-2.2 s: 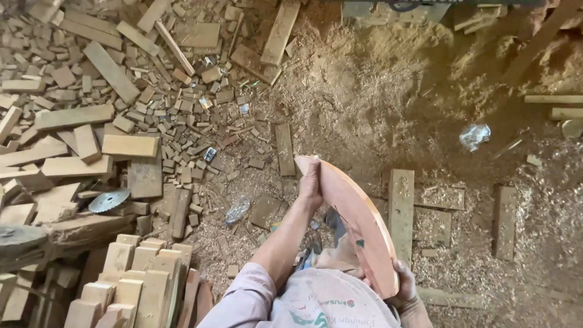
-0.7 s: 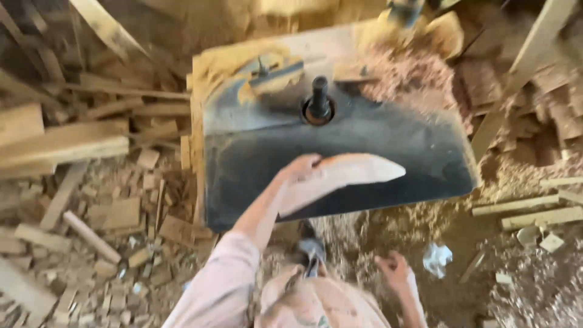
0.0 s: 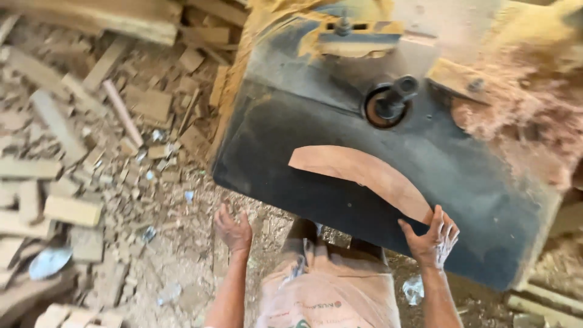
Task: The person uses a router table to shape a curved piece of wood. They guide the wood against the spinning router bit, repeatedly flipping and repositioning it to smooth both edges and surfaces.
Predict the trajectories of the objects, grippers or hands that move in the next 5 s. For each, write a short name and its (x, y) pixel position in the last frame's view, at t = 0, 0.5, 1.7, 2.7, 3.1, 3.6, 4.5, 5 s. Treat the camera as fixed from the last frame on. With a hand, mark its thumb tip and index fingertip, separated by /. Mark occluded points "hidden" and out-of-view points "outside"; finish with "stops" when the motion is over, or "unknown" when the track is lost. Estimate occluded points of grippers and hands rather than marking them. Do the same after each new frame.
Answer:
curved wooden piece: (366, 170) (368, 176) (370, 182) (393, 168) (390, 150) (386, 132) (385, 124) (382, 122)
left hand: (243, 214)/(223, 204) (310, 204)/(296, 195) (299, 203)/(289, 196) (350, 179)/(341, 137) (361, 164)/(340, 123) (353, 151)/(340, 105) (352, 142)/(340, 96) (348, 141)/(334, 96)
right hand: (401, 222)/(438, 205) (414, 210)/(438, 197) (415, 209)/(439, 197) (437, 205)/(454, 196) (425, 177)/(430, 172) (418, 160)/(425, 152) (416, 152)/(422, 144) (412, 148)/(418, 139)

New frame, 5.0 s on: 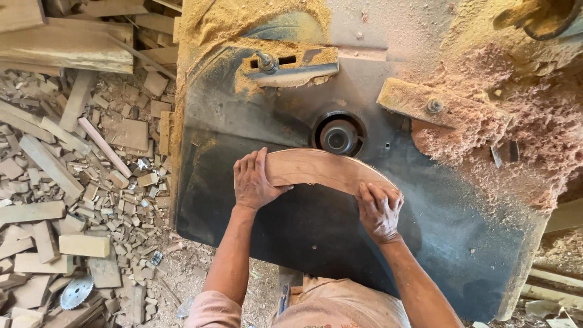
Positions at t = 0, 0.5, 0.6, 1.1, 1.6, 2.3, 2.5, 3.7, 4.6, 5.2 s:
curved wooden piece: (322, 169) (313, 167) (312, 166) (303, 166) (296, 166) (282, 166) (278, 166) (326, 219) (329, 185) (325, 175)
left hand: (291, 190)/(266, 148) (285, 189)/(256, 152) (283, 190)/(255, 152) (275, 192)/(246, 156) (270, 193)/(238, 160) (260, 197)/(226, 167) (257, 198)/(222, 169) (292, 229)/(272, 202) (298, 201)/(275, 164) (293, 192)/(270, 154)
right hand: (358, 193)/(361, 185) (351, 188)/(352, 180) (350, 187)/(350, 179) (344, 185)/(341, 178) (339, 182)/(332, 174) (323, 177)/(317, 171) (319, 176)/(312, 169) (367, 249)/(392, 231) (369, 217)/(370, 210) (363, 206)/(365, 198)

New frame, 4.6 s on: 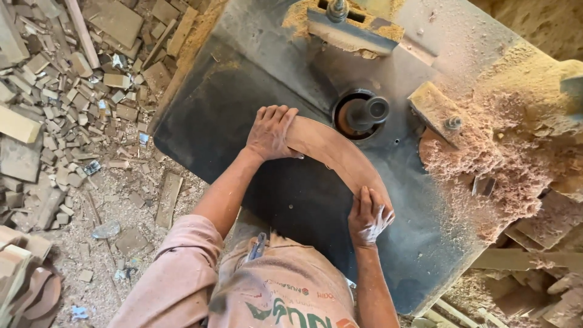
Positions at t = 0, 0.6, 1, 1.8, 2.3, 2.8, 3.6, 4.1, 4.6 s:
curved wooden piece: (336, 152) (338, 141) (336, 135) (330, 131) (320, 125) (304, 120) (207, 195) (304, 174) (356, 234)
left hand: (300, 156)/(296, 111) (300, 145)/(296, 99) (300, 142)/(294, 95) (291, 138)/(280, 95) (277, 138)/(265, 94) (264, 139)/(246, 97) (185, 178)/(183, 182) (261, 270)/(255, 233) (293, 225)/(311, 220)
right hand: (358, 195)/(363, 188) (359, 183)/(365, 175) (359, 178)/(365, 170) (356, 166)/(358, 158) (349, 158)/(349, 150) (339, 151)/(334, 140) (247, 232)/(224, 191) (247, 235)/(289, 201) (325, 251)/(327, 239)

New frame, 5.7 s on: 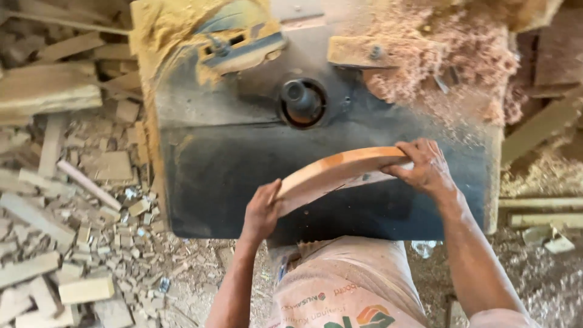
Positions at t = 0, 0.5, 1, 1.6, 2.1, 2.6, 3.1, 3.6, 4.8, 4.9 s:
curved wooden piece: (339, 170) (327, 165) (307, 146) (301, 137) (300, 134) (295, 136) (286, 137) (279, 140) (248, 163) (248, 165)
left hand: (281, 201)/(278, 180) (289, 203)/(260, 175) (275, 183)/(249, 161) (266, 177)/(242, 152) (265, 175)/(240, 151) (262, 178)/(236, 154) (257, 181)/(230, 159) (253, 185)/(225, 167) (244, 208)/(212, 201) (242, 215)/(210, 207)
right hand: (387, 171)/(398, 148) (363, 181)/(365, 169) (346, 156)/(346, 147) (335, 149)/(339, 137) (333, 145)/(335, 135) (328, 146)/(331, 135) (321, 144)/(321, 136) (314, 143)/(311, 136) (282, 154)/(278, 148) (282, 161)/(277, 155)

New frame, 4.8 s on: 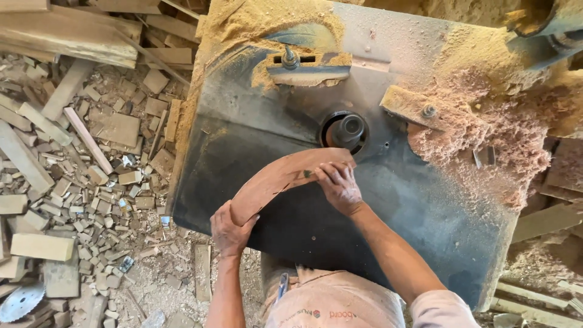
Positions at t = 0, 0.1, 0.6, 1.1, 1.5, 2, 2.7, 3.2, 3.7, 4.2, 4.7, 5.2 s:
curved wooden piece: (280, 175) (279, 177) (344, 213) (381, 220) (383, 219) (383, 221) (380, 220) (382, 220) (368, 231) (355, 231) (354, 231) (364, 227)
left hand: (259, 216)/(231, 200) (256, 223)/(228, 206) (300, 243)/(281, 218) (330, 251)/(315, 219) (331, 250)/(318, 218) (331, 249)/(319, 220) (329, 246)/(319, 220) (327, 245)/(316, 219) (301, 252)/(277, 231) (300, 250)/(269, 230) (299, 252)/(266, 230) (304, 250)/(274, 228)
right hand: (316, 177)/(316, 170) (313, 183)/(311, 176) (457, 168)/(481, 159) (526, 206)/(534, 208) (498, 244)/(492, 251) (448, 230)/(450, 225) (410, 233)/(405, 219) (354, 220)/(352, 212) (357, 225)/(350, 207) (310, 245)/(295, 236) (332, 229)/(319, 213) (337, 232)/(325, 221)

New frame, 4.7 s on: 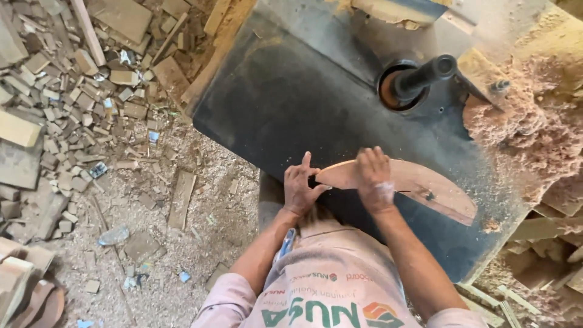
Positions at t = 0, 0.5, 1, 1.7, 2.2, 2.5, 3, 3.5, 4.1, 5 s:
curved wooden piece: (401, 176) (406, 177) (412, 177) (424, 181) (428, 188) (399, 210) (366, 208) (369, 195) (412, 159) (418, 135)
left hand: (331, 186)/(307, 153) (334, 186)/(314, 155) (330, 178)/(315, 153) (361, 200)/(367, 163) (380, 209)/(387, 166) (388, 212)/(360, 202) (305, 151)/(293, 134) (322, 149)/(306, 127) (374, 95)/(368, 72) (383, 71)/(377, 49)
right hand: (365, 174)/(360, 154) (366, 180)/(359, 166) (332, 185)/(324, 171) (518, 201)/(517, 196) (483, 209)/(494, 204) (442, 208)/(443, 211) (402, 227)/(431, 200) (400, 228)/(430, 194) (429, 199)/(471, 171) (435, 175)/(475, 153)

